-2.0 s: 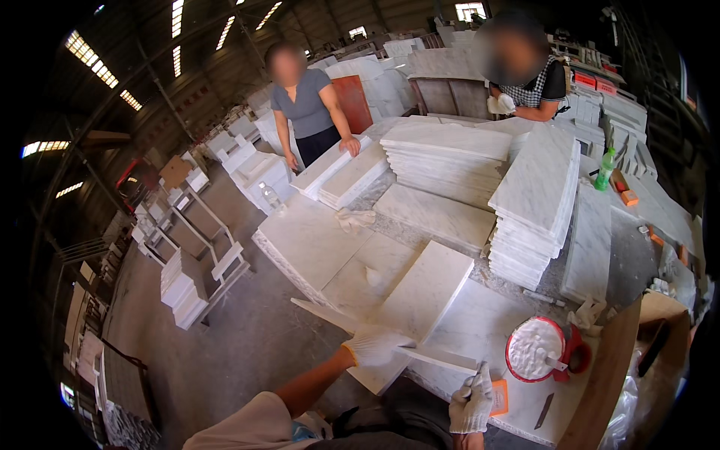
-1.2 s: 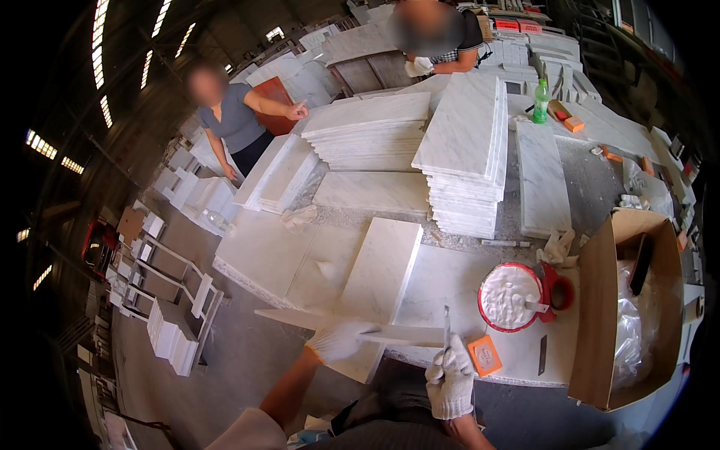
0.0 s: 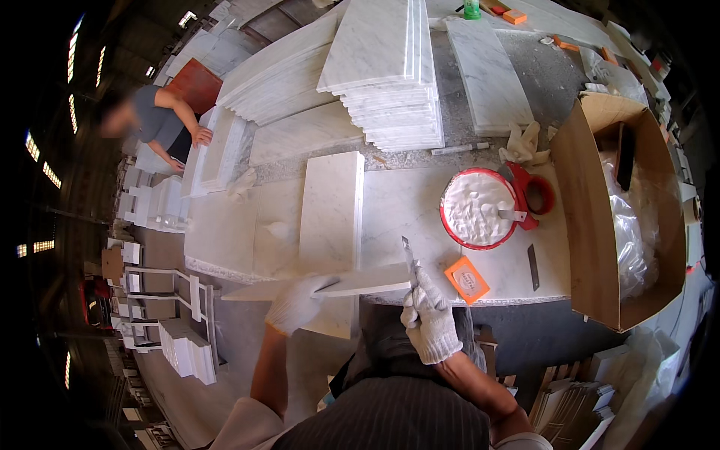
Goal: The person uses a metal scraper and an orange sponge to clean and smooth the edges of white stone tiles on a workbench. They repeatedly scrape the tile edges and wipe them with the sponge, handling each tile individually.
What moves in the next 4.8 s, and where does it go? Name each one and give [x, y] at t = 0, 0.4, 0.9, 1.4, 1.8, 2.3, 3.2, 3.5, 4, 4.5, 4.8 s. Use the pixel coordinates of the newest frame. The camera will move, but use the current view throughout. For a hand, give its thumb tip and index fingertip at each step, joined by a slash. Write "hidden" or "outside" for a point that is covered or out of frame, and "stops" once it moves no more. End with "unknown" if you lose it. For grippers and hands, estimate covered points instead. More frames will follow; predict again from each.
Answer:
metal scraper blade: [409, 259] [401, 256] [426, 266] [409, 263] [412, 260] [420, 254] [412, 258] [417, 253] [429, 261] [416, 252] [446, 240]
left hand: [324, 291]/[333, 278] [320, 293]/[332, 278] [322, 290]/[332, 276] [324, 286]/[331, 275] [326, 286]/[333, 276] [327, 286]/[335, 276] [327, 285]/[334, 276] [328, 287]/[334, 278] [328, 286]/[333, 274] [333, 286]/[337, 273] [333, 280]/[337, 273]
right hand: [414, 292]/[415, 268] [412, 286]/[408, 266] [430, 296]/[427, 281] [415, 297]/[427, 259] [416, 296]/[425, 257] [422, 288]/[426, 265] [418, 295]/[422, 267] [421, 288]/[422, 260] [452, 277]/[445, 268] [428, 286]/[430, 260] [448, 263]/[455, 242]

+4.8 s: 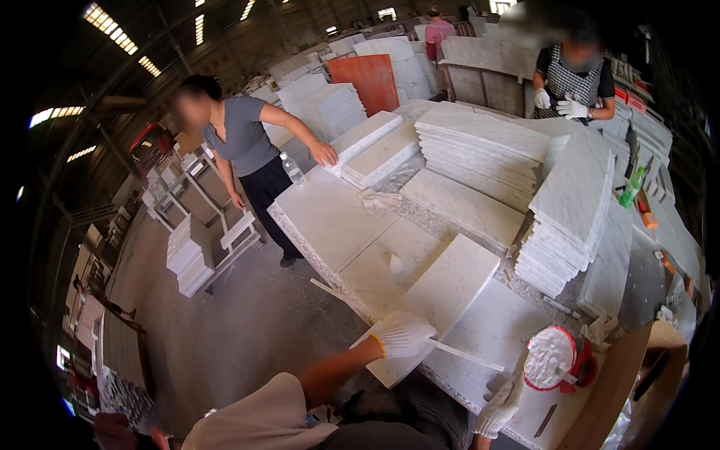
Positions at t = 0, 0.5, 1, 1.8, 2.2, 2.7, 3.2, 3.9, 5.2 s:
white marble tile: [399, 330] [403, 331] [409, 333] [415, 344] [415, 344] [414, 341] [412, 339] [418, 339] [420, 324]
metal scraper blade: [519, 366] [519, 361] [509, 370] [487, 355] [487, 356] [489, 363] [540, 389] [550, 376] [544, 372]
left hand: [423, 340]/[426, 336] [421, 341]/[428, 338] [418, 340]/[424, 336] [405, 346]/[416, 340] [408, 349]/[417, 338] [407, 347]/[417, 337] [411, 347]/[419, 337] [417, 347]/[422, 338] [420, 334]/[421, 323]
right hand: [510, 382]/[521, 370] [510, 380]/[520, 367] [510, 389]/[501, 383] [485, 379]/[488, 365] [485, 381]/[487, 367] [487, 391]/[491, 371] [540, 405]/[539, 400] [543, 387]/[555, 377] [478, 358]/[485, 347]

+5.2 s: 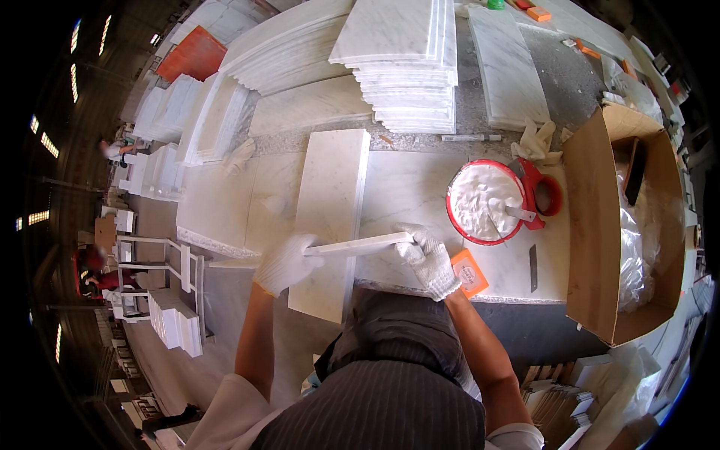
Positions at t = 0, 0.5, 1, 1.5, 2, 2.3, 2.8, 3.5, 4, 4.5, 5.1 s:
white marble tile: [312, 251] [313, 239] [318, 238] [330, 252] [341, 257] [330, 258] [325, 258] [328, 257] [331, 255] [332, 252] [335, 249]
orange sponge block: [467, 273] [467, 273] [467, 273] [467, 273] [467, 273] [470, 272] [430, 247] [425, 243] [425, 233] [454, 264] [457, 256]
left hand: [320, 260]/[319, 247] [306, 232]/[292, 208] [243, 251]/[238, 248] [250, 257]/[260, 265] [258, 266]/[264, 274] [292, 253]/[277, 241] [378, 233]/[372, 210] stops
right hand: [397, 248]/[399, 231] [408, 214]/[404, 215] [426, 212]/[418, 211] [411, 223]/[412, 229] [427, 262]/[443, 236] [465, 296]/[484, 263] [433, 261]/[445, 240] [424, 259]/[439, 228] [422, 251]/[437, 224] [446, 286]/[467, 265] [440, 298]/[445, 284]

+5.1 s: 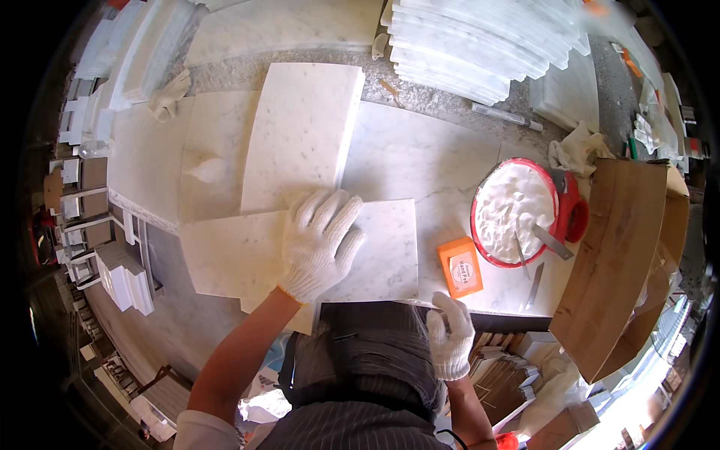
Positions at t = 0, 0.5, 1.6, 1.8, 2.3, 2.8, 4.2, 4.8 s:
white marble tile: [302, 252] [281, 253] [301, 243] [303, 242] [295, 240] [297, 262] [439, 315] [422, 283]
left hand: [358, 231]/[359, 205] [358, 223]/[352, 198] [242, 214]/[227, 219] [245, 216]/[232, 217] [235, 234]/[228, 229] [225, 294]/[225, 295] [375, 312]/[369, 276] [373, 260]/[374, 242]
right hand: [433, 314]/[440, 297] [392, 278]/[382, 269] [378, 269]/[370, 262] [385, 262]/[373, 257] [370, 254]/[359, 255] [411, 244]/[393, 219] [503, 344]/[500, 304] [517, 301]/[513, 263]

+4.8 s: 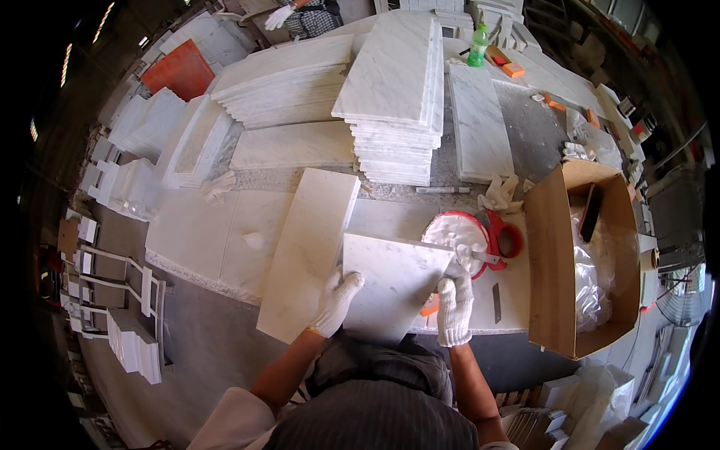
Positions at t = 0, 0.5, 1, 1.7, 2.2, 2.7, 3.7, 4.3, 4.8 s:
white marble tile: [390, 287] [385, 276] [385, 278] [383, 275] [386, 276] [391, 273] [390, 265] stops
metal scraper blade: hidden [467, 270] [454, 261] [448, 261] [454, 253] [429, 201] [399, 200] [388, 195] [387, 201]
left hand: [360, 278]/[362, 272] [356, 262]/[357, 260] [355, 264]/[355, 262] [354, 266]/[356, 266] [356, 267]/[358, 263] [360, 269]/[362, 270] [367, 258]/[370, 258] stops
right hand: [449, 283]/[449, 268] [466, 291]/[478, 272] [472, 274]/[474, 267] [460, 272]/[462, 266] [470, 263]/[468, 258] [458, 211]/[455, 205] [419, 202]/[417, 197] [411, 203]/[410, 197] [409, 206]/[410, 200]

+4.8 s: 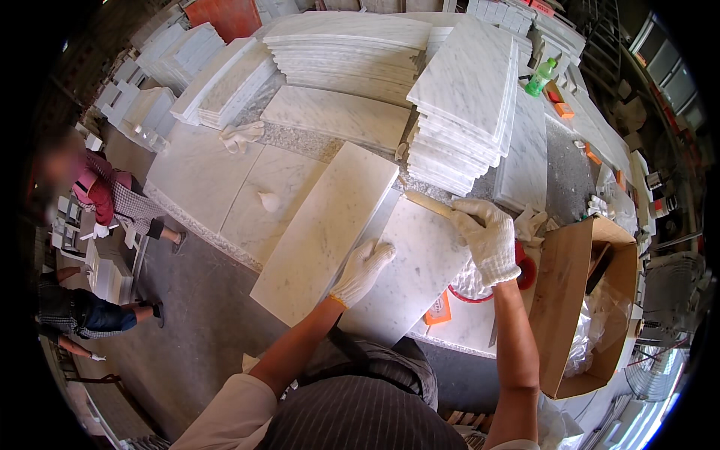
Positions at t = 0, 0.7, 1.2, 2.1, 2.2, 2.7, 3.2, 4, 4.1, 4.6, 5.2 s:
metal scraper blade: [429, 202] [429, 203] [451, 205] [470, 285] [477, 279] [464, 215] [431, 205] [427, 205] [427, 205] [426, 204] [498, 281]
right hand: [455, 215]/[455, 209] [457, 217]/[457, 209] [481, 227]/[481, 217] [482, 298]/[481, 294] [491, 296]/[490, 292] [489, 234]/[487, 226] [456, 217]/[455, 212] [452, 217]/[452, 211] [453, 216]/[453, 211] [451, 217]/[452, 210] [516, 284]/[515, 279]

